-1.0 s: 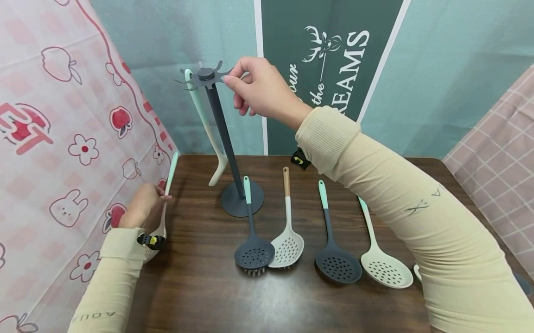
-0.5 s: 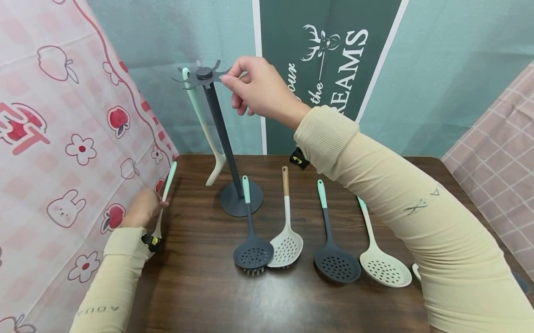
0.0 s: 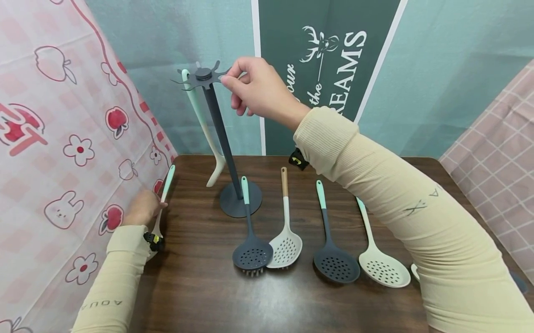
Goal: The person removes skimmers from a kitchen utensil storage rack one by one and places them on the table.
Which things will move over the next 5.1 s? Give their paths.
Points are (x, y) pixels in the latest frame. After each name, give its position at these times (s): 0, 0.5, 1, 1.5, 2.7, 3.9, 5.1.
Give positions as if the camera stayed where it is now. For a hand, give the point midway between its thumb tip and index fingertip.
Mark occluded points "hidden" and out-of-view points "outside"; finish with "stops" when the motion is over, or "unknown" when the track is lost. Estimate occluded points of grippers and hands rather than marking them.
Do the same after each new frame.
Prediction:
left hand: (164, 211) (165, 212) (171, 212) (172, 211) (169, 203) (185, 161) (211, 132)

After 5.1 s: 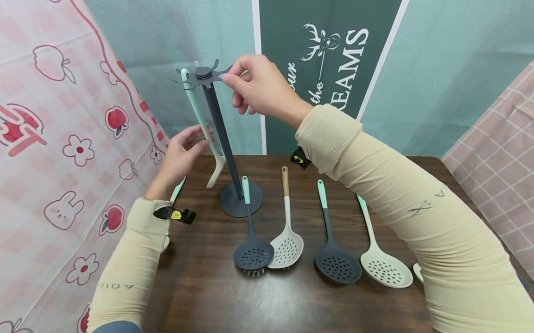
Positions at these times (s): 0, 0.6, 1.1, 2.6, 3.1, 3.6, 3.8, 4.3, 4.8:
cream skimmer with mint handle: (207, 133) (207, 134) (206, 134) (205, 132) (204, 132) (201, 132) (199, 132) (193, 133) (183, 135)
left hand: (211, 132) (215, 133) (214, 132) (214, 128) (212, 128) (209, 128) (207, 127) (201, 127) (191, 130)

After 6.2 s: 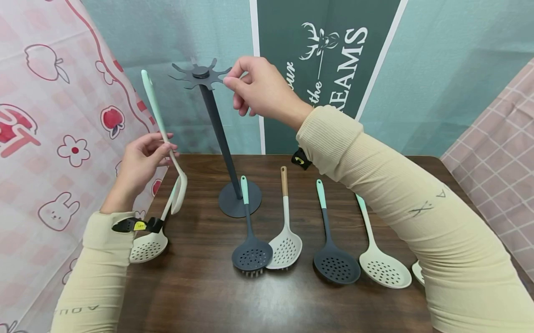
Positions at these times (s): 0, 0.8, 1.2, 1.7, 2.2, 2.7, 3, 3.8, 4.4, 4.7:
cream skimmer with mint handle: (168, 145) (176, 167) (185, 177) (194, 192) (197, 204) (198, 214) (199, 219) stops
left hand: (175, 139) (181, 157) (191, 167) (201, 181) (205, 191) (207, 203) (208, 208) (209, 211) stops

